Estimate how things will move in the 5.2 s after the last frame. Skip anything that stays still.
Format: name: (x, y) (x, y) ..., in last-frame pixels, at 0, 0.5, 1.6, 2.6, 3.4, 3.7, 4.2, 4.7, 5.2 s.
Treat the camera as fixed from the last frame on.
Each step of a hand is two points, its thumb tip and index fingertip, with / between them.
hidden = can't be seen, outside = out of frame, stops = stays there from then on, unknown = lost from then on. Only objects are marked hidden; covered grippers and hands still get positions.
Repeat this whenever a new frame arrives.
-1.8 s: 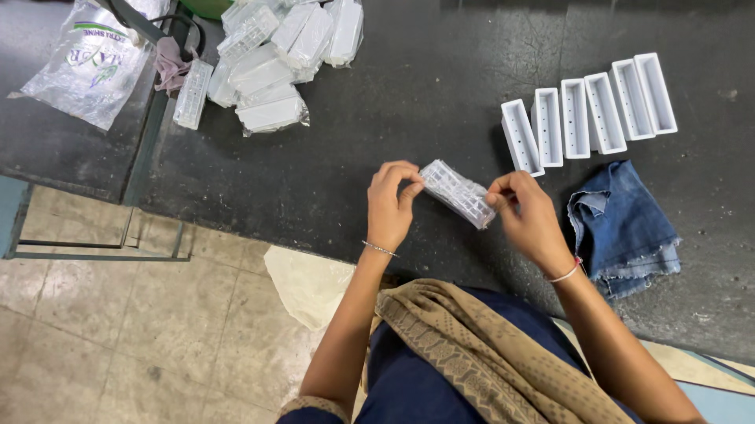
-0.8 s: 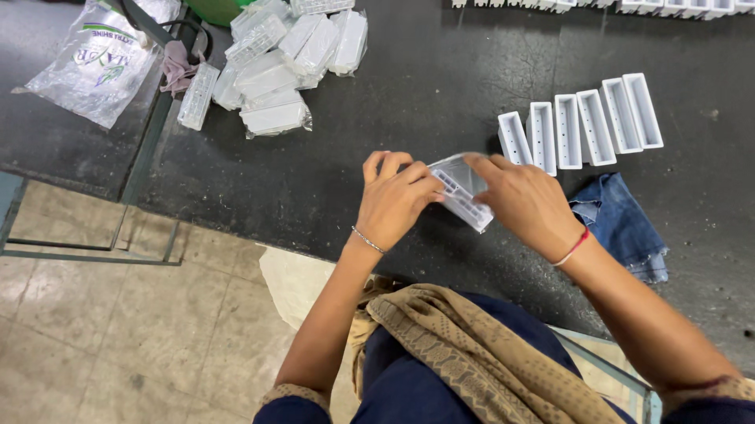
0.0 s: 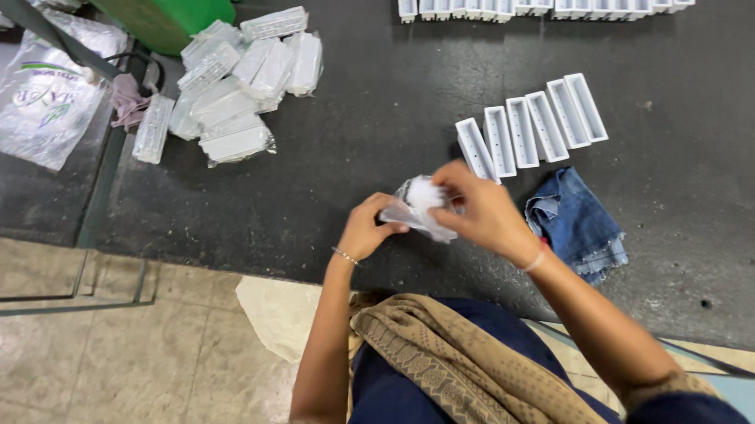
white plastic tray: (427, 194) (446, 176) (456, 154) stops
white plastic tray: (413, 219) (372, 200) (418, 202) (418, 182) (435, 145) (438, 161) stops
clear plastic wrapper: (419, 210) (372, 182) (428, 201) (366, 225) (378, 258) (311, 281) hidden hidden hidden
left hand: (405, 228)/(400, 204) (360, 219)/(345, 192) (397, 212)/(383, 182) (319, 207)/(321, 213) (360, 243)/(356, 241) (294, 299)/(303, 289) (270, 304)/(253, 298) (296, 280)/(292, 307) (300, 302)/(289, 311)
right hand: (434, 210)/(439, 180) (451, 200)/(463, 197) (417, 214)/(410, 189) (422, 171)/(438, 142) (424, 176)/(416, 145) (396, 260)/(382, 240) (403, 257)/(393, 244) (417, 262)/(409, 247) (420, 260)/(413, 250)

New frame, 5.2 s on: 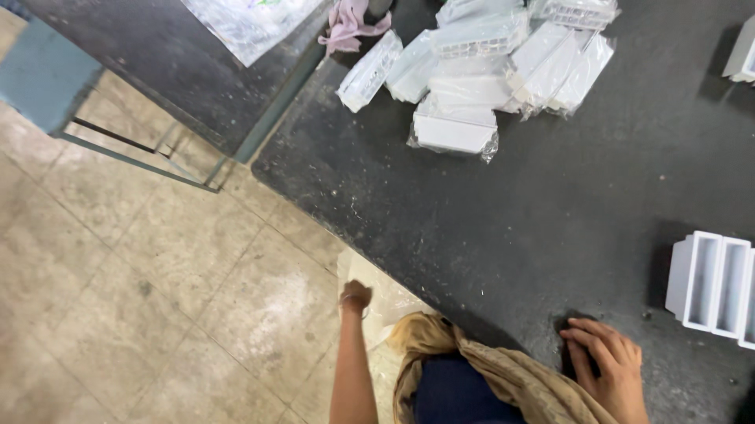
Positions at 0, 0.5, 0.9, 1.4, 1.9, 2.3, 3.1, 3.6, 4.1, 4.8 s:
white plastic tray: (750, 300) (750, 300) (750, 300) (750, 300) (750, 300) (732, 289) outside outside outside outside
white plastic tray: (731, 287) (731, 287) (731, 287) (731, 287) (731, 287) (713, 269) outside outside outside outside
white plastic tray: (701, 280) (701, 280) (701, 280) (701, 280) (701, 280) (687, 254) outside outside outside outside
white plastic tray: (366, 68) (366, 66) (321, 67) (479, 227) (539, 247) stops
white plastic tray: (375, 75) (375, 74) (336, 75) (496, 243) (558, 261) stops
clear plastic wrapper: (370, 71) (370, 69) (328, 71) (487, 233) (549, 252) stops
left hand: (376, 283)/(359, 283) (361, 90)/(339, 48) (326, 89)/(302, 65) (474, 215)/(475, 209) (685, 348)/(700, 281) (714, 336)/(744, 288) outside outside outside (734, 216)/outside
right hand: (569, 346)/(568, 333) (555, 336)/(554, 324) (548, 340)/(546, 331) (554, 352)/(552, 342) outside outside outside outside outside outside

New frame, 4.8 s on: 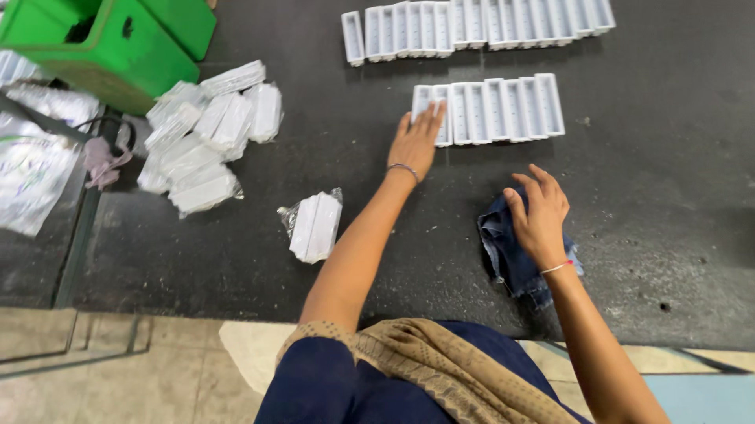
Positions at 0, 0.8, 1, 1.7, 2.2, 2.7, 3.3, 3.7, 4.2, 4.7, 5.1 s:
white plastic tray: (303, 227) (310, 227) (325, 235) (335, 243) (373, 245) (375, 251) (379, 254) (369, 243) (386, 275) (383, 274) (370, 253)
white plastic tray: (324, 227) (331, 224) (345, 222) (356, 233) (385, 237) (388, 242) (394, 244) (392, 242) (416, 266) (435, 262) (446, 244)
clear plastic wrapper: (313, 226) (322, 224) (335, 226) (333, 240) (379, 241) (379, 247) (385, 249) (380, 244) (400, 270) (408, 266) (404, 247)
left hand: (430, 133)/(446, 92) (311, 233)/(291, 211) (330, 242)/(311, 224) (373, 261)/(360, 221) (399, 246)/(373, 223) (407, 255)/(391, 236) (412, 256)/(397, 236) (379, 230)/(371, 219) (377, 234)/(386, 234) (359, 234)/(399, 243) (369, 235)/(383, 223)
right hand: (508, 193)/(517, 177) (406, 255)/(401, 242) (397, 264)/(392, 254) (407, 251)/(404, 241) (389, 254)/(388, 230) (404, 245)/(404, 237) (416, 244)/(413, 240) (411, 230)/(412, 212) (412, 232)/(405, 240) (446, 220)/(410, 239) (437, 225)/(423, 221)

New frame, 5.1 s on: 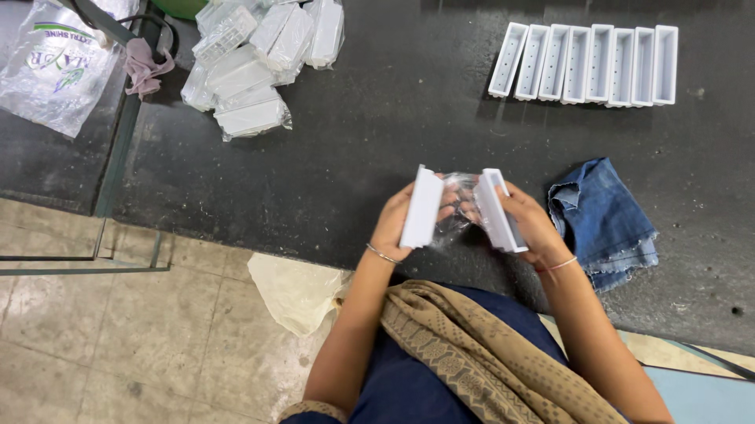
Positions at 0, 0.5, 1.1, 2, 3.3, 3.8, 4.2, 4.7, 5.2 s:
white plastic tray: (421, 207) (398, 194) (443, 187) (453, 195) (725, 62) hidden hidden hidden hidden
white plastic tray: (500, 211) (495, 201) (492, 193) (706, 43) (711, 70) stops
clear plastic wrapper: (458, 206) (445, 195) (468, 211) (471, 213) (449, 209) (272, 274) hidden hidden hidden
left hand: (421, 188)/(436, 177) (388, 168)/(399, 162) (432, 157)/(446, 154) (440, 168)/(452, 163) (444, 204)/(438, 184) (270, 281)/(268, 267) (287, 262)/(272, 256) (294, 248)/(273, 244) (290, 228)/(282, 226)
right hand: (496, 189)/(479, 182) (496, 182)/(507, 165) (486, 204)/(500, 204) (661, 58)/(676, 41) (720, 41)/(727, 37) unknown

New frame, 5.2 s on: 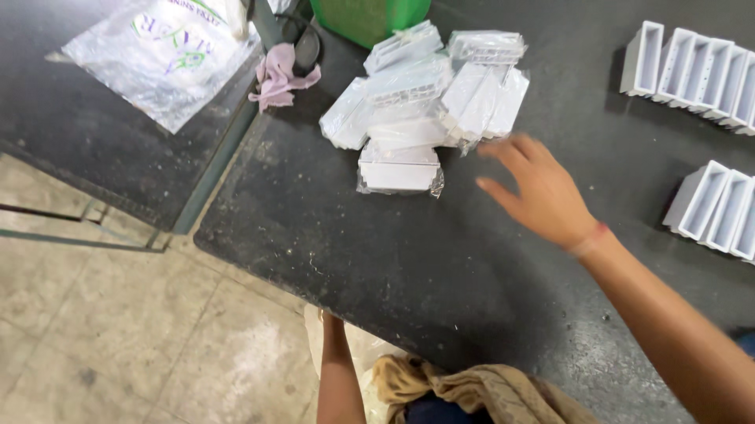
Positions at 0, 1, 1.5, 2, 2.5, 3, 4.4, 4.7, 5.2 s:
wrapped pack of white trays: (474, 99) (567, 249) (650, 350) (657, 361) (636, 356) (654, 361) (662, 357) (653, 359) (665, 367)
left hand: (352, 267)/(339, 259) (496, 282)/(479, 242) (625, 349)/(626, 323) (642, 363)/(648, 329) (618, 333)/(625, 326) (636, 343)/(644, 335) (640, 354)/(657, 345) (640, 359)/(644, 343) (657, 368)/(661, 358)
right hand: (485, 186)/(485, 153) (604, 248)/(590, 225) (669, 355)/(680, 329) (660, 361)/(665, 345) (649, 357)/(654, 340) (658, 362)/(662, 346) (652, 353)/(657, 343) (651, 355)/(655, 343) (655, 372)/(668, 362)

